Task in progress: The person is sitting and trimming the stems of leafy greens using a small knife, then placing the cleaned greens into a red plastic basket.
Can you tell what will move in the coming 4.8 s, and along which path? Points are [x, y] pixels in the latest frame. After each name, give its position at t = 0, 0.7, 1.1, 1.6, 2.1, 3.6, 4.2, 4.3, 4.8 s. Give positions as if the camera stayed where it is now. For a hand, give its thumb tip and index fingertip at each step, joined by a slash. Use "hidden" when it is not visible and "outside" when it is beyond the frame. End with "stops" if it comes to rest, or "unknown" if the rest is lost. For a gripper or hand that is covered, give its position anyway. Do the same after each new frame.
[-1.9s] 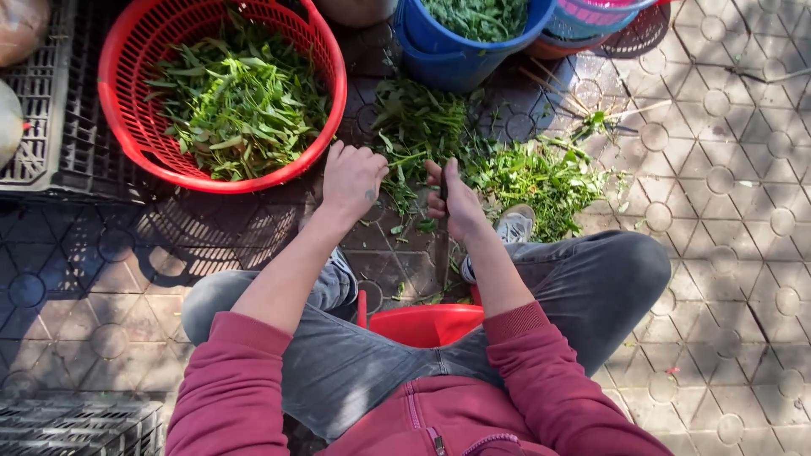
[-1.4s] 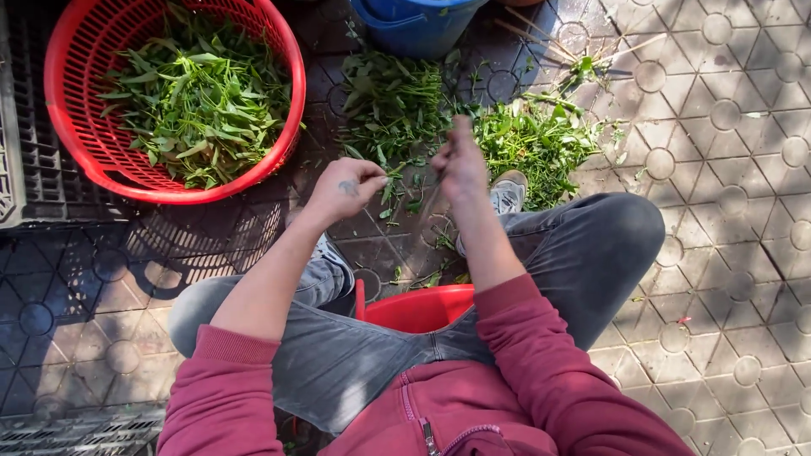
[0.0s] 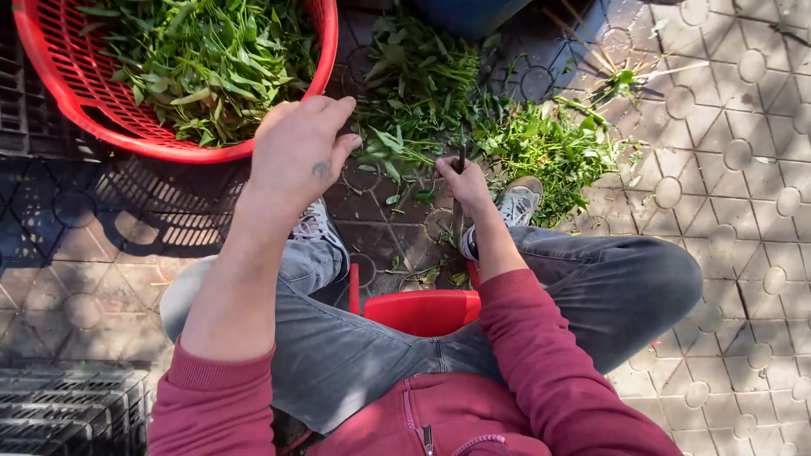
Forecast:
small knife with black handle: [459, 196] [474, 198] [459, 201] [471, 207] [452, 206] [436, 178] [440, 203] stops
handful of leafy green stems: [400, 152] [421, 162] [415, 151] [411, 145] [427, 175] hidden hidden hidden hidden
handful of leafy green stems: hidden hidden hidden hidden hidden hidden [390, 171] [388, 172] [407, 153]
left hand: [354, 140]/[354, 107] [405, 170]/[391, 170] [409, 167]/[403, 169] [390, 159]/[381, 160] [408, 186]/[395, 192] [333, 146]/[311, 96] [355, 150]/[357, 113] [359, 152]/[358, 141] [394, 147]/[384, 144]
right hand: [438, 160]/[436, 166] [452, 153]/[449, 169] [426, 158]/[430, 149] [503, 133]/[470, 136] [476, 126]/[472, 123] [444, 130]/[447, 130] [419, 170]/[417, 166] [419, 169]/[419, 164] [463, 134]/[423, 138]

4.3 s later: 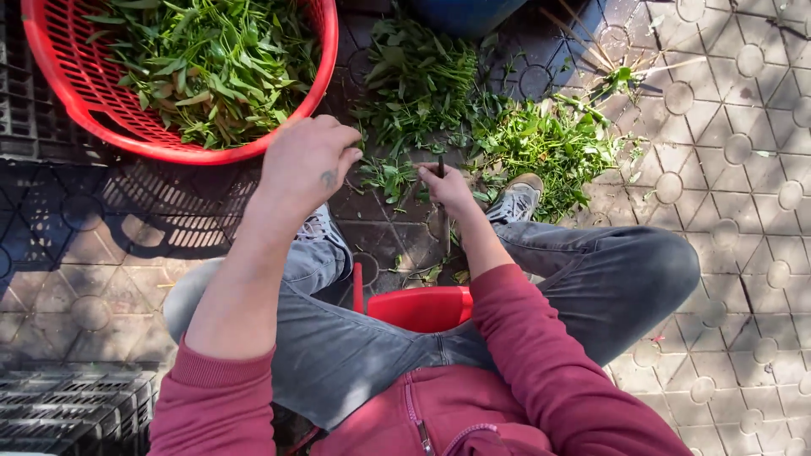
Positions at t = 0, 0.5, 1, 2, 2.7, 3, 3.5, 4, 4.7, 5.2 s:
small knife with black handle: [442, 205] [442, 204] [434, 188] [442, 196] [426, 225] [437, 203] [445, 198] [462, 192] [454, 134] [459, 174]
handful of leafy green stems: [388, 174] [405, 154] [406, 156] [408, 160] [396, 149] [406, 123] [420, 129] hidden hidden hidden
left hand: [358, 153]/[356, 143] [393, 149]/[383, 145] [361, 129]/[354, 136] [398, 140]/[392, 139] [391, 140]/[387, 140] [403, 145]/[397, 147] [407, 133]/[398, 130] [291, 73]/[251, 26] [302, 155]/[287, 99] [349, 144]/[351, 115]
right hand: [418, 170]/[418, 165] [460, 134]/[421, 139] [468, 111]/[462, 112] [412, 159]/[410, 151] [400, 150]/[398, 132] [444, 129]/[434, 126] [455, 128]/[437, 122] [520, 128]/[500, 144] [429, 108]/[427, 92] [442, 137]/[438, 136]

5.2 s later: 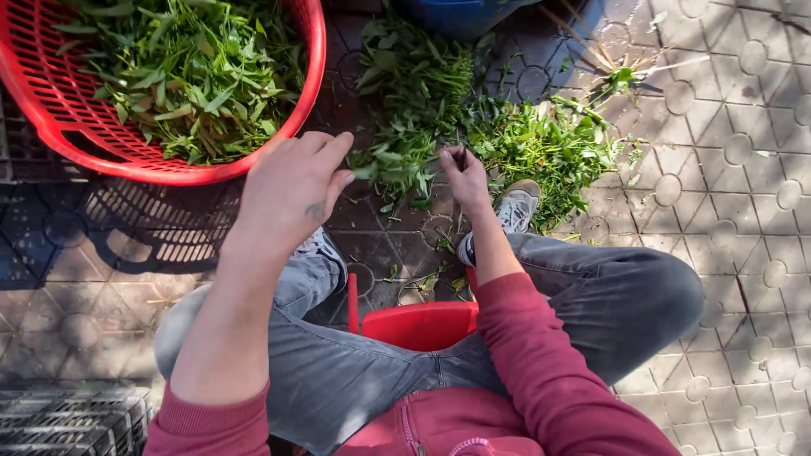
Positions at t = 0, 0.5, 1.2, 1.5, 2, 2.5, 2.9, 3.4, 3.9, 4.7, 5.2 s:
small knife with black handle: [461, 190] [473, 214] [468, 227] [439, 231] [437, 217] [464, 211] [459, 214] [454, 216] [474, 197] [441, 216] [458, 226]
bunch of leafy green sprigs: [403, 165] [398, 200] [429, 198] [414, 205] [404, 177] [415, 193] [423, 170] hidden hidden [394, 177] [413, 165]
broad-leafed green stem: hidden hidden hidden [405, 188] [350, 157] [401, 175] [405, 178] [398, 167] [327, 119] hidden hidden
left hand: [350, 175]/[351, 143] [385, 169]/[386, 161] [435, 197]/[429, 199] [389, 145]/[399, 149] [299, 116]/[321, 126] [416, 196]/[411, 147] [403, 164]/[406, 163] [393, 157]/[392, 157] [314, 118]/[303, 111] [238, 100]/[233, 77] [400, 160]/[388, 159]
right hand: [444, 152]/[440, 151] [440, 175]/[434, 171] [500, 138]/[486, 148] [455, 172]/[432, 181] [431, 163]/[426, 160] [435, 172]/[434, 161] [457, 160]/[449, 150] [466, 156]/[446, 130] [560, 149]/[529, 172] [425, 169]/[424, 174] [484, 150]/[439, 149]

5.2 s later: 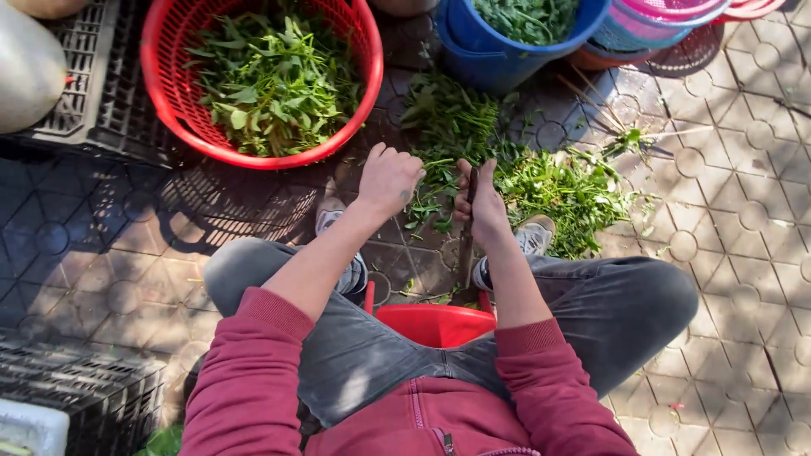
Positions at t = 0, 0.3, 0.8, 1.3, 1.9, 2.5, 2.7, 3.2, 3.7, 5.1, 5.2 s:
small knife with black handle: [468, 228] [455, 232] [467, 238] [475, 205] [470, 225] [468, 215] [459, 238] [464, 227] [474, 224] [455, 163] [453, 164]
bunch of leafy green sprigs: [435, 175] [439, 195] hidden hidden hidden hidden hidden hidden hidden hidden hidden
small leafy green sprig: hidden hidden hidden [432, 190] [440, 158] [309, 74] hidden hidden hidden hidden hidden
small leafy green sprig: hidden hidden hidden hidden hidden hidden hidden [420, 196] [441, 166] [251, 71] hidden
left hand: [424, 173]/[414, 172] [439, 189]/[427, 190] [329, 89]/[310, 64] [370, 120]/[356, 93] [434, 160]/[429, 169] [364, 119]/[339, 70] [332, 90]/[299, 52] [386, 127]/[385, 109] [427, 170]/[414, 169] [250, 61]/[233, 78] [250, 66]/[235, 33]
right hand: [493, 159]/[458, 163] [458, 164]/[455, 166] [464, 199]/[465, 199] [450, 194]/[453, 191] [477, 162]/[451, 175] [504, 157]/[495, 173] [453, 199]/[444, 196] [438, 197]/[440, 196] [500, 156]/[471, 159] [436, 150]/[448, 158] [434, 158]/[441, 161]

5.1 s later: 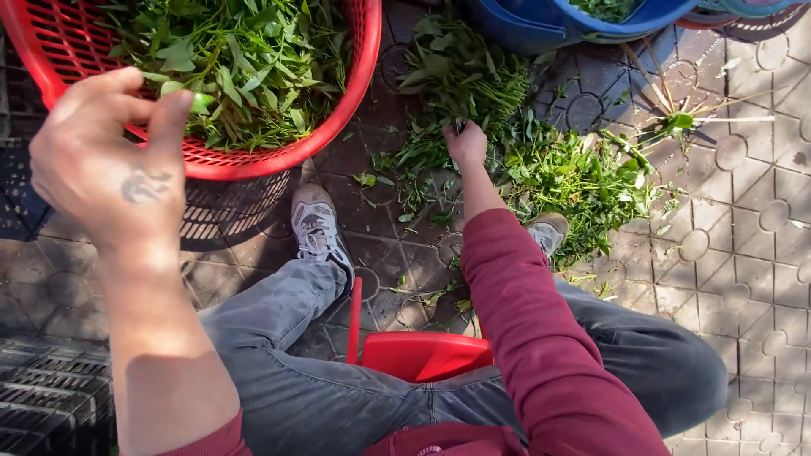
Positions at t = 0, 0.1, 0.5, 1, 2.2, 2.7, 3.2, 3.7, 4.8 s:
small knife with black handle: [466, 142] [464, 145] [488, 223] [478, 259] [478, 247] [435, 215] [435, 214] hidden [488, 246]
leafy green sprig: hidden hidden [434, 190] [437, 218] [411, 191] hidden hidden hidden hidden
left hand: [184, 82]/[159, 109] [185, 95]/[148, 43] [379, 151]/[376, 143] [417, 209]/[418, 201] [399, 199]/[403, 168] [367, 195]/[346, 133] [413, 230]/[411, 185] [414, 201]/[412, 154] [399, 207]/[407, 185]
right hand: [445, 125]/[457, 132] [442, 136]/[450, 139] [473, 169]/[474, 165] [464, 209]/[470, 201] [511, 193]/[515, 194] [426, 210]/[428, 208] [423, 213]/[430, 198] [384, 174]/[386, 151] [468, 200]/[468, 205]

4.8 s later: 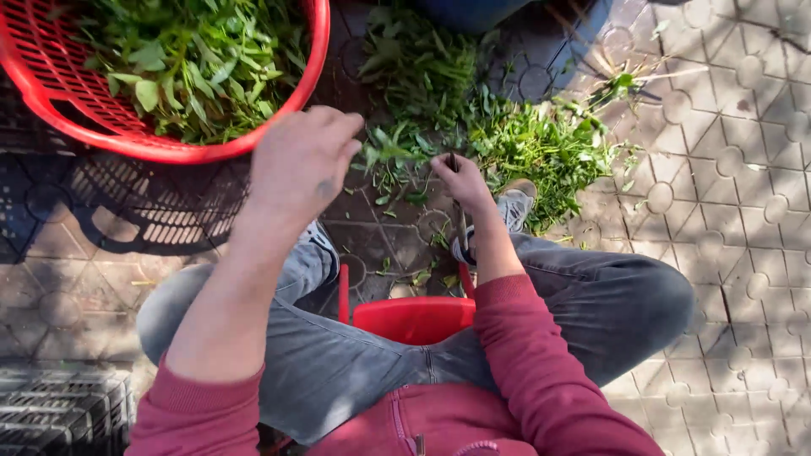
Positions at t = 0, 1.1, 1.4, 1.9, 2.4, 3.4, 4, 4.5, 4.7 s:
small knife with black handle: [459, 203] [460, 223] [459, 206] [462, 215] [466, 209] [457, 163] [435, 173] [439, 203] [459, 212]
leafy green sprig: [395, 149] [429, 173] [418, 176] [414, 174] [422, 170] hidden hidden hidden hidden
leafy green sprig: hidden hidden hidden hidden hidden [401, 144] [383, 135] [407, 127] [383, 105]
left hand: [356, 145]/[361, 124] [418, 178]/[423, 186] [412, 184]/[415, 199] [372, 130]/[355, 103] [403, 193]/[399, 196] [291, 139]/[252, 79] [331, 147]/[323, 113] [414, 133]/[413, 129] [382, 100]/[384, 94]
right hand: [433, 160]/[434, 167] [479, 143]/[458, 150] [427, 164]/[433, 162] [447, 158]/[445, 157] [462, 141]/[460, 142] [427, 143]/[415, 129] [401, 139]/[409, 139] [401, 150]/[408, 145] [499, 137]/[451, 123]

